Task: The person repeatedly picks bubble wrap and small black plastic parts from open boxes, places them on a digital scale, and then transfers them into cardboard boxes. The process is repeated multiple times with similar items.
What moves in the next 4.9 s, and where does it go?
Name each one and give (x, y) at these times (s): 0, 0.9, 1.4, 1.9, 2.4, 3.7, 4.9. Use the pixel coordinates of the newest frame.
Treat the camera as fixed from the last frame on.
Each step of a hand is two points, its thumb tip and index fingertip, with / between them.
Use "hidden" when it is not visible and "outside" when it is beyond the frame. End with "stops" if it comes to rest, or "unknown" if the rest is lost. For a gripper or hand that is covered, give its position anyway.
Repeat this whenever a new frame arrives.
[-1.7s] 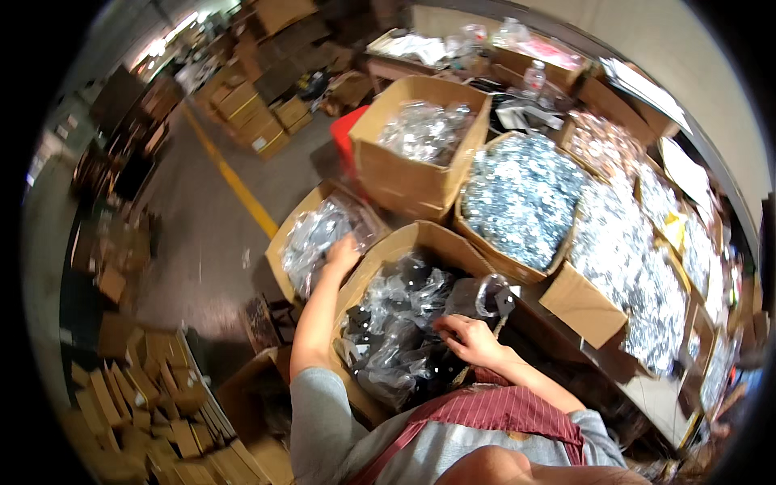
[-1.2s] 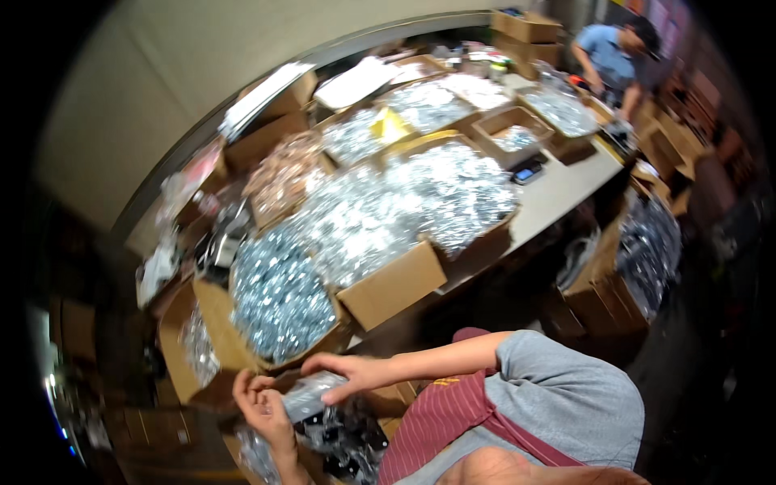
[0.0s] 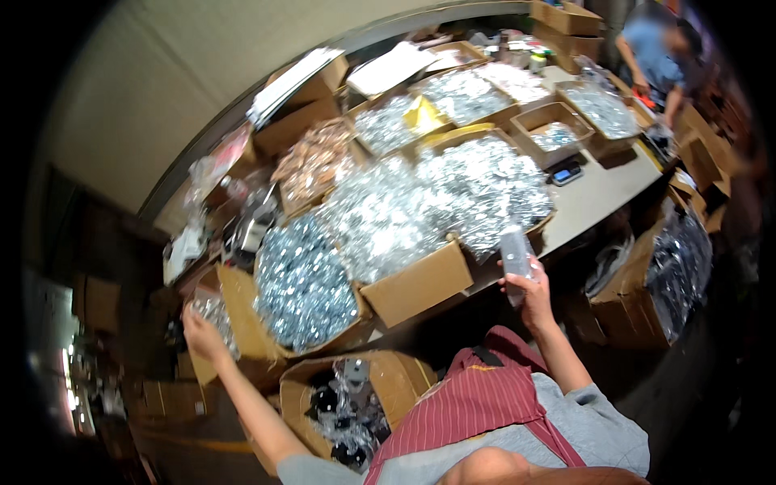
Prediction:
clear bag with long silver parts: (517, 261) (491, 273) (558, 141) (553, 129) stops
small clear bag of metal hardware: (201, 308) (467, 270) (557, 123) hidden hidden hidden hidden
left hand: (194, 314)/(188, 304) (466, 292)/(454, 259) (378, 337)/(358, 321) (344, 407)/(338, 397) (322, 471)/(318, 464) (314, 455)/(314, 454) (317, 457)/(318, 459)
right hand: (512, 277)/(514, 255) (496, 271)/(486, 247) (565, 135)/(552, 136) (446, 282)/(431, 279) (372, 384)/(358, 389) (352, 387)/(343, 386) (362, 365)/(343, 363)

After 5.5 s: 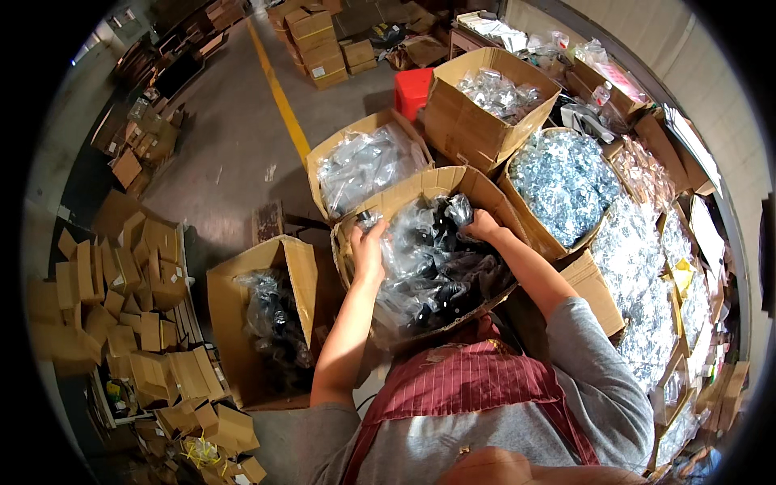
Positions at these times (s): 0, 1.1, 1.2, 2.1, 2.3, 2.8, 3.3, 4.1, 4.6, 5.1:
bunch of black parts in clear plastic: (369, 222) (440, 233) (442, 230) (435, 235) (433, 238) (447, 261) (612, 338) (658, 414) (667, 379) (653, 371)
left hand: (381, 220)/(379, 221) (426, 231)/(436, 229) (421, 234)/(431, 230) (412, 216)/(427, 217) (404, 215)/(422, 216) (425, 237)/(443, 241) (592, 350)/(600, 323) (652, 403)/(651, 401) (671, 359)/(672, 360) (659, 352)/(663, 348)
right hand: (460, 232)/(465, 217) (454, 232)/(438, 236) (456, 224)/(434, 224) (449, 218)/(438, 221) (437, 216)/(430, 224) (451, 230)/(438, 235) (611, 333)/(610, 298) (656, 431)/(659, 419) (651, 437)/(642, 431) (658, 416)/(653, 411)

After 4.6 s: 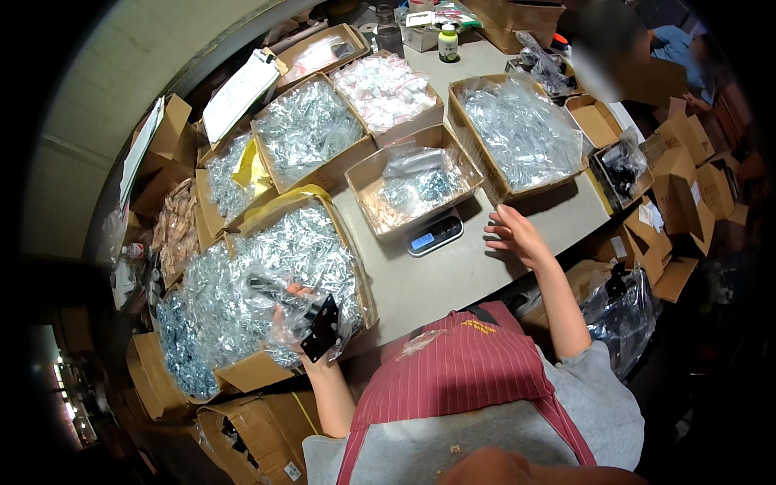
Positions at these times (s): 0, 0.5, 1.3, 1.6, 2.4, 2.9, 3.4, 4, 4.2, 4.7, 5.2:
small cardboard weighing tray: (413, 181) (410, 184) (595, 106) (627, 90) (650, 91) (696, 166) (634, 184) (418, 183) stops
bunch of black parts in clear plastic: (303, 315) (312, 310) (349, 232) (375, 218) (483, 106) (608, 104) (609, 112) hidden hidden hidden hidden
clear bag with long silver parts: (413, 162) (420, 167) (608, 97) (636, 87) hidden hidden hidden hidden hidden hidden hidden
left hand: (276, 310)/(288, 290) (283, 305)/(294, 272) (319, 222)/(339, 209) (351, 210)/(370, 200) (457, 97)/(465, 102) (596, 102)/(591, 109) (491, 79)/(487, 71) (204, 256)/(203, 252) (189, 283)/(188, 277) (184, 248)/(168, 248) (166, 255)/(159, 249)
right hand: (501, 207)/(495, 208) (464, 194)/(457, 198) (637, 162)/(621, 153) (655, 135)/(649, 134) (646, 132)/(672, 112) (707, 224)/(716, 229) (675, 234)/(661, 222) (477, 176)/(470, 177) (484, 170)/(475, 178) (503, 245)/(502, 240) (502, 256)/(505, 248)

